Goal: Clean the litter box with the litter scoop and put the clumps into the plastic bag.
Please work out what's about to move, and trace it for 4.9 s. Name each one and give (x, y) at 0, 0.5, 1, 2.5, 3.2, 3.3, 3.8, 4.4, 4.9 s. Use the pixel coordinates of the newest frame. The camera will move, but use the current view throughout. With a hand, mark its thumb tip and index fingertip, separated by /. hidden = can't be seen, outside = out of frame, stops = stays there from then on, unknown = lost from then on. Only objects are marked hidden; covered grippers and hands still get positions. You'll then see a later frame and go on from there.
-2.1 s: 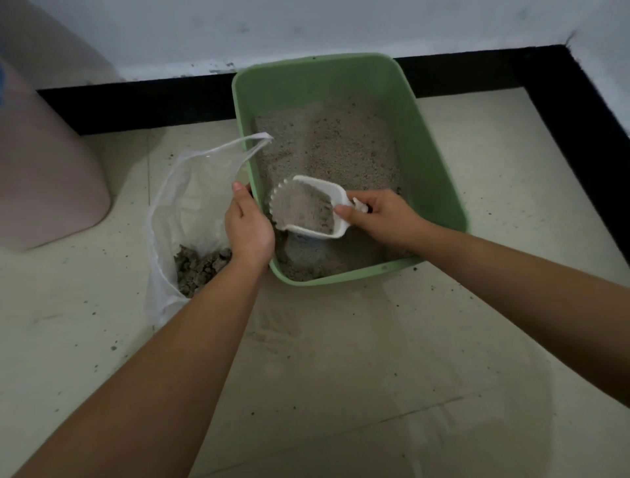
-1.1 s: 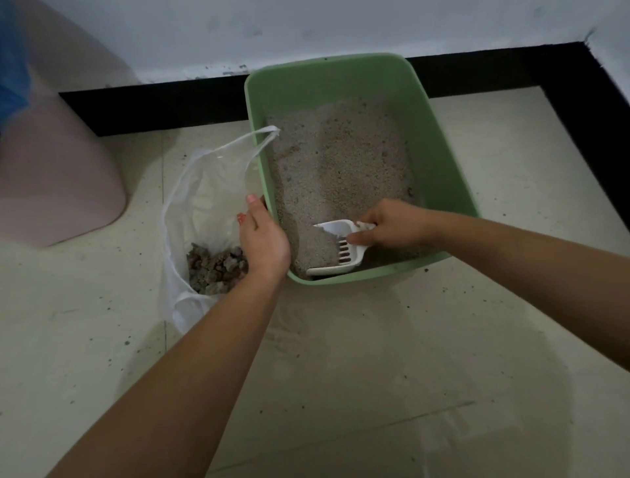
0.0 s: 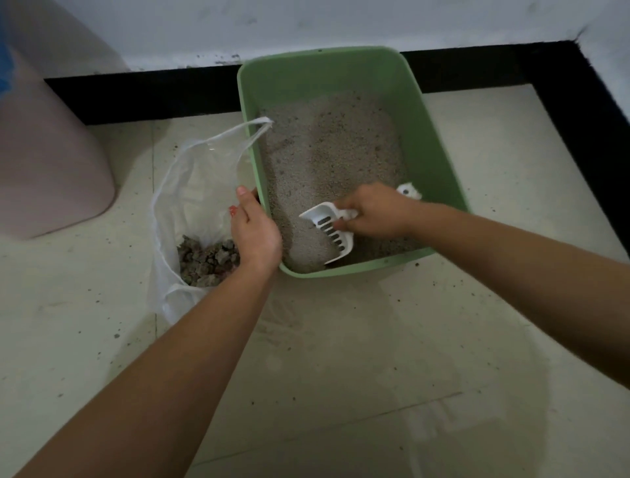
white slotted litter scoop: (332, 231) (326, 236) (344, 180) (331, 203) (292, 158) (339, 133) (416, 155) (415, 191) (396, 211)
translucent white plastic bag with red print: (200, 225) (200, 225) (200, 225) (209, 252) (211, 246) (205, 234) stops
left hand: (239, 188)/(258, 190) (233, 186)/(263, 186) (239, 185)/(261, 205) (155, 171)/(159, 180) (158, 163)/(150, 161) (180, 157)/(158, 145) (289, 214)/(257, 198) (258, 208)/(250, 194) (259, 208)/(251, 194)
right hand: (336, 219)/(335, 210) (338, 227)/(334, 225) (375, 183)/(368, 172) (358, 193)/(361, 190) (318, 147)/(319, 136) (364, 125)/(376, 115) (436, 143)/(446, 134) (432, 180)/(434, 173) (402, 203)/(385, 187)

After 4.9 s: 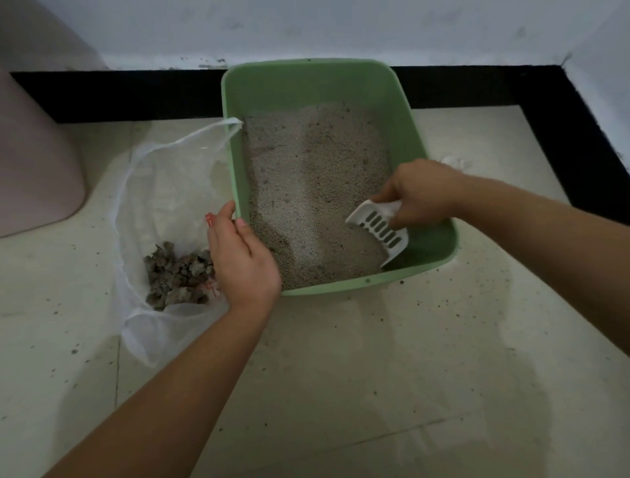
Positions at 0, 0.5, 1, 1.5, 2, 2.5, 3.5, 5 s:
white slotted litter scoop: (381, 228) (315, 236) (341, 169) (389, 190) (355, 238) (314, 249) (325, 197) (306, 177)
translucent white plastic bag with red print: (172, 243) (172, 243) (172, 243) (172, 243) (172, 243) (172, 243) (172, 243) (191, 284)
left hand: (236, 221)/(229, 205) (232, 223)/(230, 205) (232, 226)/(231, 205) (232, 226)/(232, 205) (233, 224)/(232, 204) (231, 226)/(231, 205) (229, 224)/(229, 203) (166, 169)/(173, 143)
right hand: (388, 221)/(370, 202) (325, 232)/(328, 214) (372, 180)/(344, 132) (409, 195)/(379, 160) (365, 229)/(352, 202) (320, 250)/(316, 218) (351, 202)/(362, 172) (332, 188)/(352, 158)

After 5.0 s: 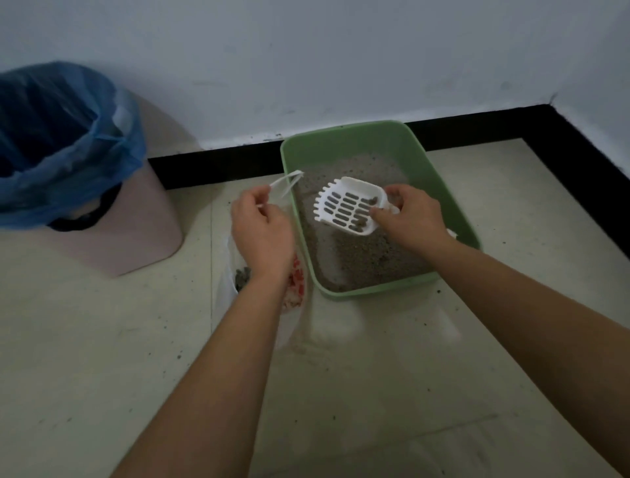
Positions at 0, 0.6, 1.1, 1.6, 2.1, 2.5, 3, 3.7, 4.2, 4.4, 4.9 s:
white slotted litter scoop: (351, 206) (285, 228) (363, 202) (365, 179) (314, 173) (385, 188) (406, 199) (364, 254) (361, 214) stops
translucent white plastic bag with red print: (282, 281) (267, 269) (263, 253) stops
left hand: (263, 206)/(267, 189) (232, 216)/(214, 198) (247, 196)/(239, 184) (299, 217)/(292, 204) (295, 217)/(291, 207) stops
right hand: (372, 211)/(385, 189) (301, 219)/(275, 191) (377, 197)/(405, 192) (387, 190)/(387, 173) (338, 179)/(329, 161) (417, 190)/(401, 160) (425, 196)/(417, 177) (367, 251)/(365, 252) (385, 220)/(379, 212) stops

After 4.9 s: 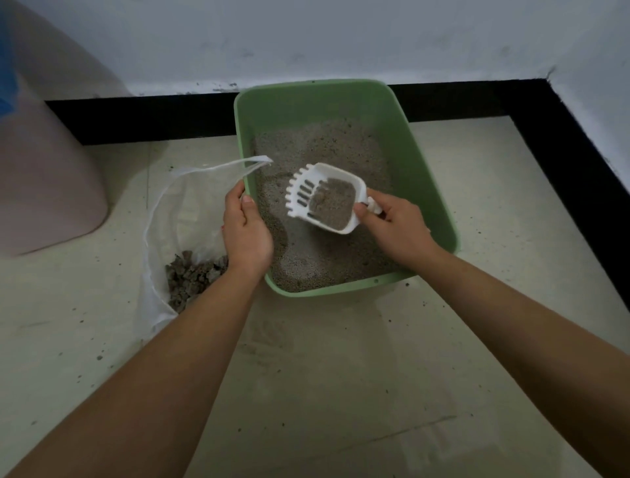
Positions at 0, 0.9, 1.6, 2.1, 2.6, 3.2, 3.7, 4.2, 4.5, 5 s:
white slotted litter scoop: (329, 199) (344, 192) (217, 221) (320, 156) (362, 135) (300, 159) (377, 182) (333, 228) (333, 244) (336, 217)
translucent white plastic bag with red print: (188, 248) (188, 248) (201, 266) (209, 269) (187, 245) stops
left hand: (242, 196)/(243, 180) (242, 195)/(244, 177) (130, 167)/(113, 139) (153, 143)/(162, 148) (259, 209)/(244, 170) (257, 203)/(243, 169) (252, 203)/(241, 174) (250, 203)/(242, 175) (249, 202)/(242, 173) (242, 207)/(246, 189)
right hand: (359, 203)/(353, 194) (373, 201)/(369, 202) (252, 223)/(250, 205) (357, 167)/(364, 119) (387, 142)/(394, 127) (320, 163)/(315, 144) (397, 172)/(386, 149) (331, 227)/(329, 213) (332, 248)/(328, 231) (358, 224)/(352, 209)

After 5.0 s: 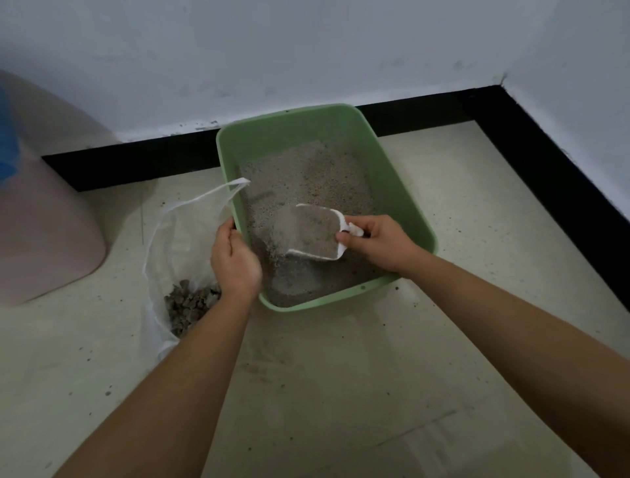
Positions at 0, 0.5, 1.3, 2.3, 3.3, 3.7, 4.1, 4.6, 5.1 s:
white slotted litter scoop: (320, 233) (321, 216) (324, 234) (357, 241) (318, 217) (324, 207) (317, 204) (292, 236) (182, 236)
translucent white plastic bag with red print: (184, 271) (184, 271) (184, 271) (184, 271) (184, 271) (184, 271) (184, 271) (199, 294) (199, 289)
left hand: (232, 233)/(234, 216) (230, 233)/(236, 220) (228, 234)/(237, 220) (229, 233)/(238, 221) (229, 232)/(239, 223) (228, 229)/(232, 223) (192, 215)/(190, 172) (166, 225)/(158, 195) (154, 210)/(150, 206)
right hand: (341, 237)/(335, 223) (348, 227)/(346, 207) (352, 229)/(345, 207) (366, 231)/(361, 211) (341, 219)/(340, 208) (351, 209)/(349, 192) (348, 202)/(345, 187) (328, 228)/(326, 215) (251, 234)/(229, 199)

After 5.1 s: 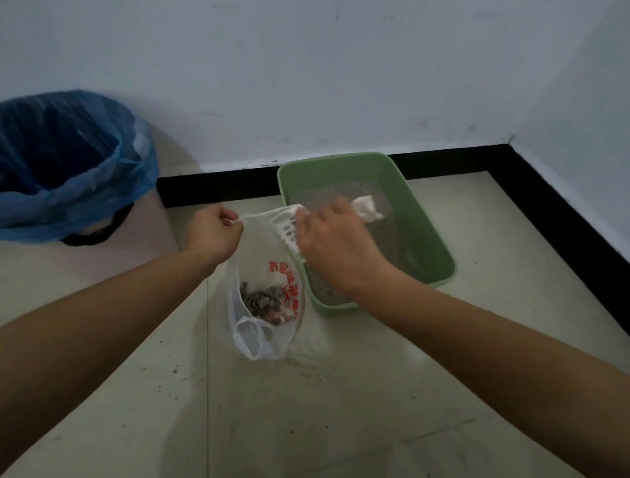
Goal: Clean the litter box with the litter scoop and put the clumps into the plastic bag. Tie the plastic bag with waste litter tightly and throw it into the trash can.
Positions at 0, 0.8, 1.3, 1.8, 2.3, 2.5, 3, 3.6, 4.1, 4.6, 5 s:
white slotted litter scoop: (292, 229) (473, 222) (429, 298) stops
translucent white plastic bag with red print: (266, 284) (268, 283) (268, 283) (244, 278) (229, 275) (225, 276) (211, 274) (210, 269) (217, 258) (224, 259) (224, 255)
left hand: (240, 221)/(238, 217) (258, 230)/(254, 211) (285, 312)/(253, 307) (228, 252)/(231, 249) (207, 251)/(210, 247) (207, 245)/(204, 240) (201, 202)/(205, 201) (140, 165)/(154, 190) (137, 170)/(155, 178) (121, 161)/(151, 171) (147, 174)/(155, 182)
right hand: (319, 239)/(305, 213) (474, 238)/(482, 238) (352, 217)/(356, 185) (256, 187)/(270, 193) (273, 218)/(287, 172) (271, 220)/(281, 170) (257, 211)/(264, 163) (242, 204)/(250, 202) (289, 210)/(317, 171) (271, 226)/(335, 247) (278, 198)/(262, 218)

